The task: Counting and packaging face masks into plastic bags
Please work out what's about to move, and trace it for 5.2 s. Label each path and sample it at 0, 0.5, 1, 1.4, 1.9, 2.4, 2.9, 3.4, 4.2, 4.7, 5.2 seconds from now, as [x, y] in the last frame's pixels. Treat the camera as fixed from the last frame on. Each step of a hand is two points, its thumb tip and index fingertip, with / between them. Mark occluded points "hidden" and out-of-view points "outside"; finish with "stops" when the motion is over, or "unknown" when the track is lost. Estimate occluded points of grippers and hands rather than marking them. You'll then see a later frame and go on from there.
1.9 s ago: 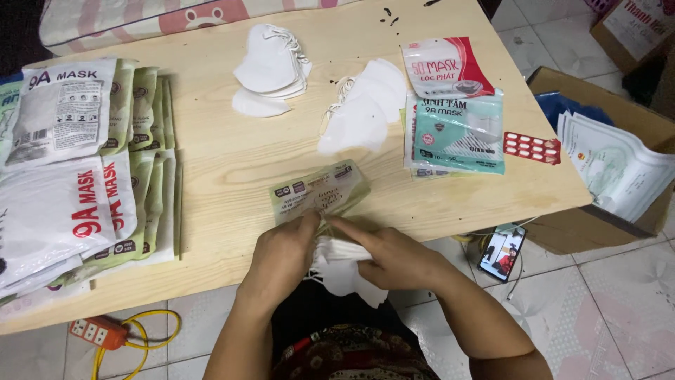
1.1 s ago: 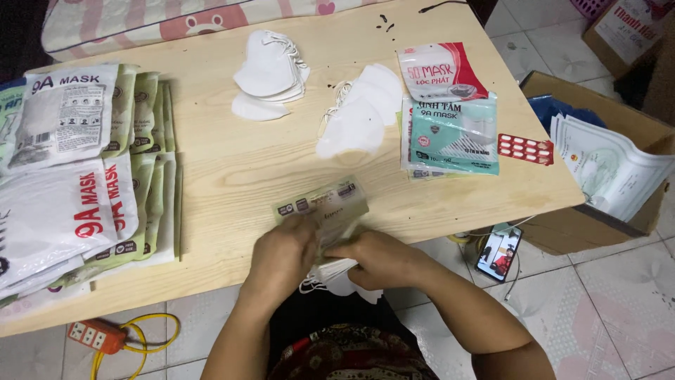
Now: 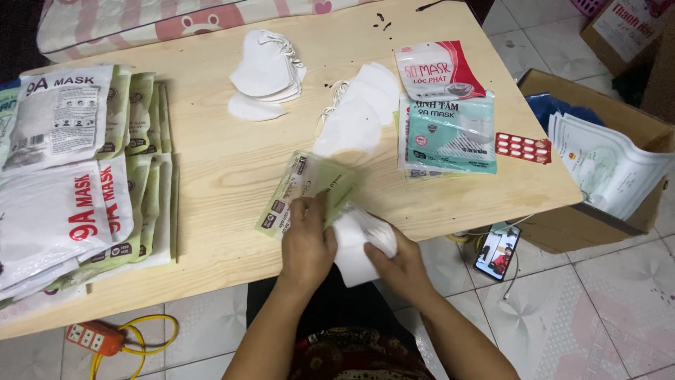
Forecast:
green plastic mask bag: [306, 195] [302, 214] [316, 221] [328, 242] [300, 222] [339, 247] [325, 267] [312, 230] outside outside outside
bundle of white masks: [361, 245] [347, 235] [313, 229] [320, 244] [328, 254] [336, 264] [327, 277] [307, 251] hidden hidden hidden
left hand: [324, 227]/[324, 194] [338, 231]/[347, 211] [363, 245]/[368, 229] [292, 242]/[280, 215] [280, 247]/[282, 231] [301, 255]/[274, 219] [288, 238]/[292, 235] [284, 286]/[279, 254] outside [56, 155]/[28, 106] [289, 148]/[292, 137]
right hand: [366, 245]/[369, 222] [358, 248]/[356, 225] [348, 239]/[348, 241] [366, 220]/[365, 215] [386, 199]/[367, 206] [365, 230]/[365, 212] [360, 232]/[356, 227] [343, 196]/[342, 192] [318, 227]/[308, 220] [330, 187]/[327, 176] [358, 133]/[386, 96]

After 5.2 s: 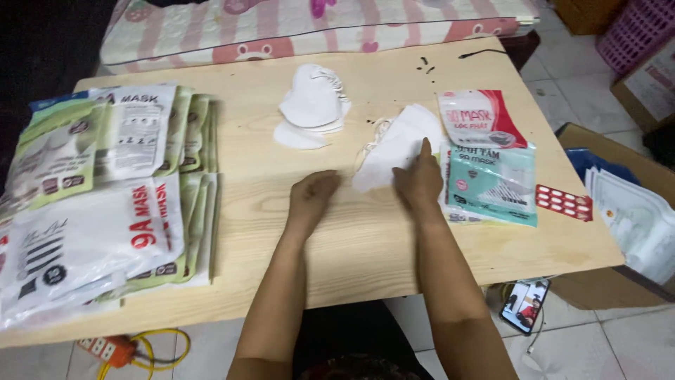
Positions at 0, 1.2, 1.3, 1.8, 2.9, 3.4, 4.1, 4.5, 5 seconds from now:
small stack of white masks: [382, 167] [358, 188] [348, 199] [338, 211] stops
white folded mask: hidden [405, 140] [405, 140] [401, 148] [342, 203] stops
left hand: [333, 182]/[336, 172] [305, 176]/[309, 170] [307, 176]/[311, 169] [325, 184]/[329, 176] [324, 176]/[331, 173] [325, 179]/[331, 175] [321, 179]/[328, 173] [327, 183]/[331, 175] [329, 181]/[333, 172]
right hand: [397, 172]/[428, 140] [374, 191]/[375, 173] [359, 202]/[359, 183] [408, 148]/[427, 128] [357, 186]/[356, 172] [355, 180]/[355, 171] [350, 179]/[349, 175] [407, 134]/[410, 126] [417, 119]/[424, 109]

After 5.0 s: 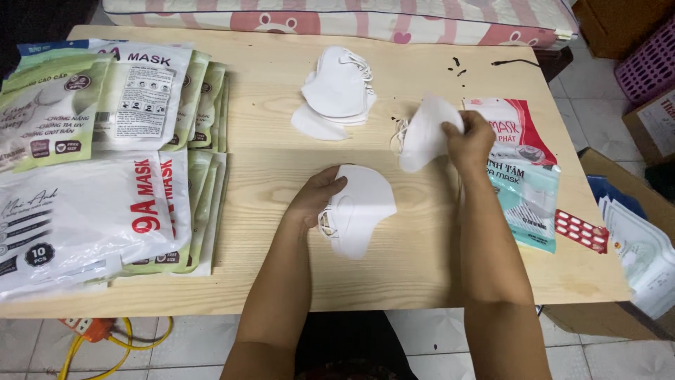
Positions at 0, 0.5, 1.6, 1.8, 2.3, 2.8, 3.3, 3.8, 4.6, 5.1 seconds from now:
small stack of white masks: [358, 208] [357, 213] [356, 211] [357, 209] [362, 208] [349, 214] [351, 216] [350, 212] [354, 214] [347, 219]
white folded mask: [428, 133] [372, 199] [371, 206] [361, 208] [364, 207] hidden hidden hidden hidden hidden
white folded mask: hidden [433, 133] [433, 133] [433, 133] [434, 130] [369, 189] [369, 192] [389, 196] hidden hidden
right hand: [445, 124]/[456, 115] [389, 178]/[392, 166] [391, 176]/[390, 172] [378, 175]/[378, 171] [420, 149]/[426, 144] [375, 212]/[374, 192] [387, 184]/[401, 156] [407, 178]/[408, 170] [354, 99]/[385, 104] [342, 98]/[364, 103]

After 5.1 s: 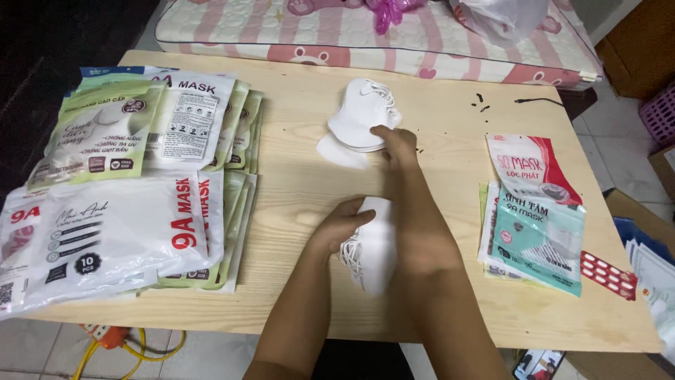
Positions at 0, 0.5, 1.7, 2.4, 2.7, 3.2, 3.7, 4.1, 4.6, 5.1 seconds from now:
small stack of white masks: [370, 245] [381, 243] [367, 273] [378, 291] [378, 279] stops
thick pile of white masks: [364, 115] [464, 181] [450, 213] stops
white folded mask: hidden hidden [422, 294] [382, 290] [382, 278] [382, 274] [379, 270] hidden hidden hidden
white folded mask: hidden hidden hidden [451, 202] [451, 202] [447, 194] [455, 190] [384, 268] [384, 274] [384, 274]
left hand: [379, 209]/[382, 201] [377, 213]/[382, 206] [375, 238]/[381, 228] [377, 263]/[378, 242] [367, 255]/[367, 235] [363, 251]/[365, 234] [363, 247]/[363, 230] [355, 236]/[360, 225] [366, 248]/[365, 233] [366, 248]/[366, 233]
right hand: [370, 127]/[390, 132] [474, 157]/[472, 120] [429, 249]/[433, 232] [398, 250]/[399, 242] [461, 190]/[481, 169] [462, 188]/[476, 176] [485, 188]/[481, 185] [413, 250]/[410, 248] [468, 190]/[480, 180] [476, 186]/[480, 183]

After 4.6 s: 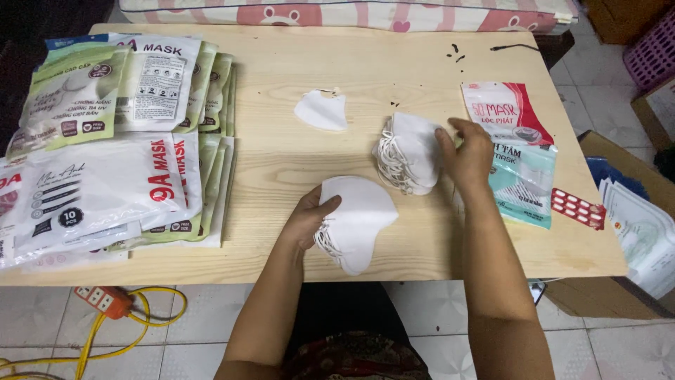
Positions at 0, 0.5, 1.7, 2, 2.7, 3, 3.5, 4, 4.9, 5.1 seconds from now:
small stack of white masks: [356, 222] [356, 221] [349, 234] [363, 237] [361, 203] [363, 241] [351, 246] [349, 232] stops
left hand: [341, 197]/[341, 184] [341, 196]/[341, 183] [344, 198]/[334, 180] [319, 188]/[333, 178] [320, 199]/[334, 177] [304, 191]/[330, 191] [341, 236]/[343, 218] [319, 200]/[338, 200] [327, 182]/[342, 200] [326, 182]/[341, 200]
right hand: [437, 133]/[448, 123] [448, 132]/[452, 128] [379, 228]/[362, 205] [380, 230]/[376, 210] [359, 226]/[362, 216] [371, 222]/[363, 211] [392, 220]/[385, 195] [364, 238]/[363, 223] [375, 242]/[371, 218] [376, 240]/[375, 214]

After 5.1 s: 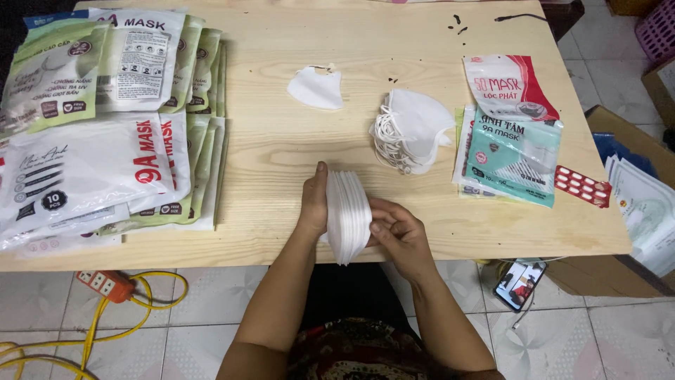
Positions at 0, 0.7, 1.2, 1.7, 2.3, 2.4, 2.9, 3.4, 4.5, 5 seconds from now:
right hand: [372, 226]/[371, 200] [363, 227]/[362, 211] [371, 222]/[361, 206] [370, 223]/[367, 201] [365, 224]/[362, 203] [369, 219]/[365, 198] [356, 235]/[358, 209] [369, 224]/[362, 203] [361, 225]/[361, 202] [368, 221]/[360, 204]

